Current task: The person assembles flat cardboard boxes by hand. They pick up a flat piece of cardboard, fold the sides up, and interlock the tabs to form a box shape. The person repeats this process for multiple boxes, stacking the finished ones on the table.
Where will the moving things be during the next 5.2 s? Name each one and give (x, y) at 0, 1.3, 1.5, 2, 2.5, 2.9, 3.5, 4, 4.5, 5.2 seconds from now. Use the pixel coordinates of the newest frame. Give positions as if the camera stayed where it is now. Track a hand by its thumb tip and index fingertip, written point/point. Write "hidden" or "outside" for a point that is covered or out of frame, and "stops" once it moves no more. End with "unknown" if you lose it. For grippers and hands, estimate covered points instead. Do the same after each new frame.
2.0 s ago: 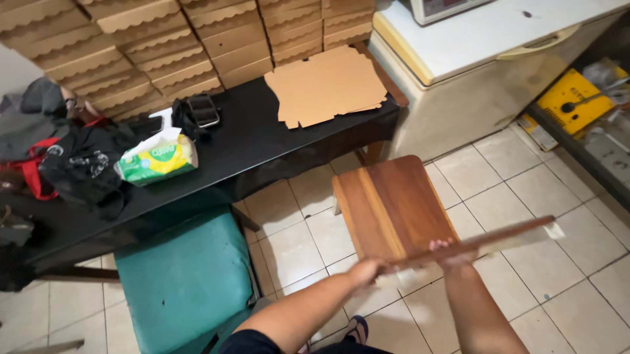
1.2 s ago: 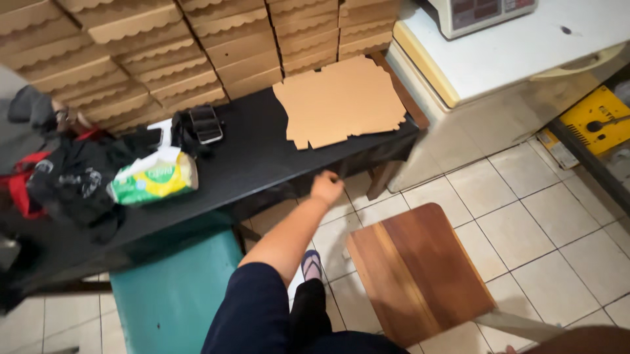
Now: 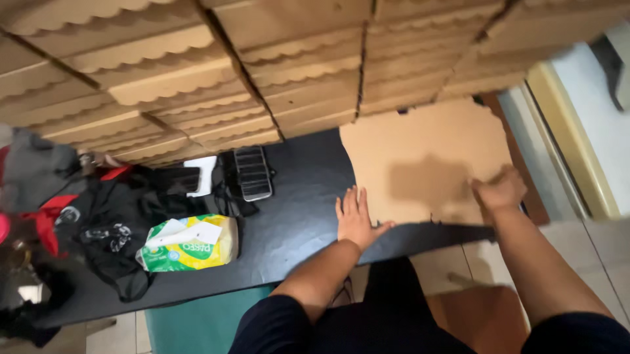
green and yellow tissue pack: (189, 244) (189, 244) (189, 244) (189, 244) (100, 321) (95, 320) (114, 265) (146, 267) (46, 138) (46, 138)
small black plastic tray: (253, 173) (214, 218) (211, 219) (181, 242) (172, 250) (172, 250) hidden hidden hidden hidden
left hand: (393, 226)/(360, 188) (256, 223)/(242, 208) (254, 223)/(240, 209) (224, 241)/(210, 229) (161, 323)/(138, 303) (135, 318)/(126, 315) (192, 244)/(185, 232) (204, 247)/(170, 235) (246, 248)/(231, 233) (319, 281)/(285, 252)
right hand: (470, 184)/(500, 171) (456, 298)/(477, 285) (456, 297)/(476, 286) (438, 282)/(454, 269) (426, 273)/(438, 256) (423, 269)/(434, 256) (420, 256)/(432, 243) (425, 256)/(435, 245) (415, 242)/(436, 221) (439, 235)/(459, 191)

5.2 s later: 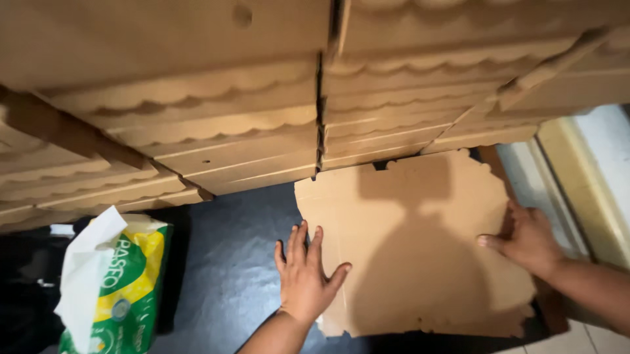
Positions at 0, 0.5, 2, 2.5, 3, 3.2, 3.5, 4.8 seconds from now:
brown cardboard box blank: (413, 246) (413, 246) (399, 101) (402, 87) (404, 92) (399, 92) (397, 87) (456, 53)
left hand: (347, 267)/(316, 229) (357, 218)/(327, 170) (322, 98)/(305, 54) (286, 24)/outside (271, 23)/(263, 23) (263, 18)/(255, 15) (260, 11)/(252, 9) (321, 78)/(315, 66)
right hand: (480, 244)/(515, 201) (518, 211)/(547, 181) (509, 65)/(514, 47) (531, 58)/(525, 32) (539, 63)/(541, 40) (538, 62)/(550, 29) (529, 56)/(530, 31) (618, 19)/outside

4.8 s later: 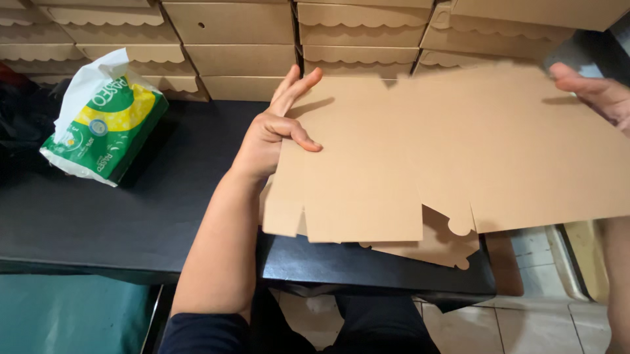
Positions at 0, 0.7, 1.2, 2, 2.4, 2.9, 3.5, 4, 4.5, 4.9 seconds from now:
brown cardboard box blank: (443, 152) (438, 77) (445, 136) (471, 169) (437, 214) (424, 231) (421, 226) (422, 218) (409, 199) (396, 207)
left hand: (320, 159)/(315, 150) (317, 113)/(324, 125) (241, 102)/(314, 128) (343, 172)/(359, 156) (366, 167)/(378, 152) (361, 165)/(378, 145) (408, 142)/(407, 134) (385, 127)/(384, 123) (365, 123)/(362, 121) (385, 141)/(382, 143)
right hand: (582, 127)/(566, 90) (608, 91)/(578, 69) (566, 110)/(547, 103) (511, 150)/(494, 126) (468, 176)/(442, 143) (433, 186)/(423, 171) (408, 167)/(419, 168) (417, 158)/(432, 166) (443, 158)/(455, 169) (445, 161)/(452, 162)

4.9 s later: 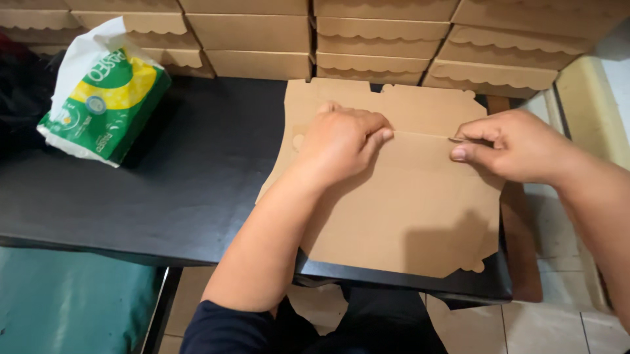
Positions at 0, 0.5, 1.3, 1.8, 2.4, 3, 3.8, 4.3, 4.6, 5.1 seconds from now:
brown cardboard box blank: (399, 202) (435, 154) (469, 100) (488, 108) (470, 110) (425, 228) (436, 232) (407, 234) (404, 221) (425, 180)
left hand: (391, 133)/(388, 134) (360, 105)/(357, 111) (352, 92)/(361, 96) (414, 157)/(384, 85) (420, 140)/(423, 106) (410, 197)/(412, 195) (393, 175)/(383, 177) (399, 175)/(384, 174) (399, 154)/(387, 157) (376, 116)/(374, 120)
right hand: (453, 155)/(461, 156) (520, 80)/(539, 55) (521, 101)/(523, 70) (533, 107)/(509, 85) (496, 106)/(490, 70) (423, 173)/(414, 156) (429, 166)/(432, 165) (415, 171)/(418, 169) (431, 157)/(432, 151) (486, 94)/(488, 81)

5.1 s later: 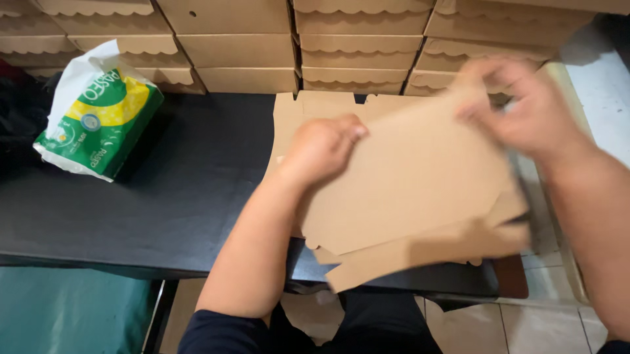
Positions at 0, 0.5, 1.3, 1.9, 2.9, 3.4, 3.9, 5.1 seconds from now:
brown cardboard box blank: (413, 187) (412, 106) (462, 107) (405, 201) (407, 228) (401, 230) (400, 230) (412, 218)
left hand: (363, 126)/(362, 130) (314, 102)/(335, 102) (333, 117)/(386, 110) (342, 211)/(379, 176) (343, 146)/(373, 131) (354, 161)/(373, 151) (328, 143)/(362, 115) (361, 140)/(371, 136)
right hand: (466, 103)/(467, 90) (550, 114)/(471, 77) (500, 94)/(512, 63) (486, 117)/(511, 58) (428, 145)/(419, 135) (476, 134)/(455, 122) (434, 158)/(436, 158) (459, 147)/(462, 139)

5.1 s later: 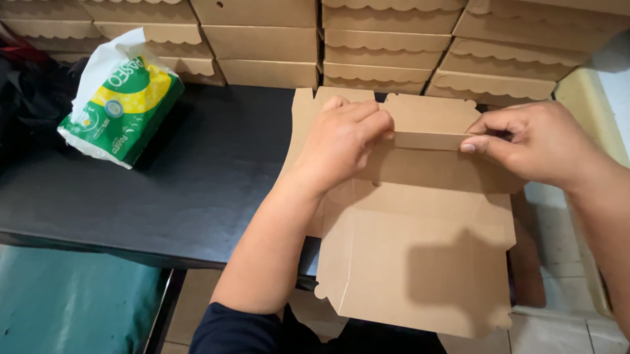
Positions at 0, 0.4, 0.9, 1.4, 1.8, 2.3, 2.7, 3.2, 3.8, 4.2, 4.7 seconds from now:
brown cardboard box blank: (418, 216) (408, 218) (435, 142) (435, 81) (404, 167) (393, 198) (399, 200) (406, 213) (408, 212) (400, 201) (399, 197)
left hand: (371, 136)/(381, 132) (391, 139)/(384, 134) (322, 93)/(323, 88) (314, 85)/(314, 90) (310, 82)/(355, 103) (349, 139)/(360, 132) (363, 113)/(379, 110) (377, 148)/(386, 115) (393, 127)/(392, 125) (359, 107)/(355, 104) (371, 125)/(361, 123)
right hand: (469, 146)/(472, 138) (474, 146)/(478, 140) (577, 67)/(543, 76) (535, 94)/(531, 74) (512, 108)/(501, 89) (456, 121)/(472, 93) (428, 143)/(427, 98) (428, 155)/(438, 137) (429, 147)/(433, 145) (465, 135)/(467, 131) (476, 134)/(476, 129)

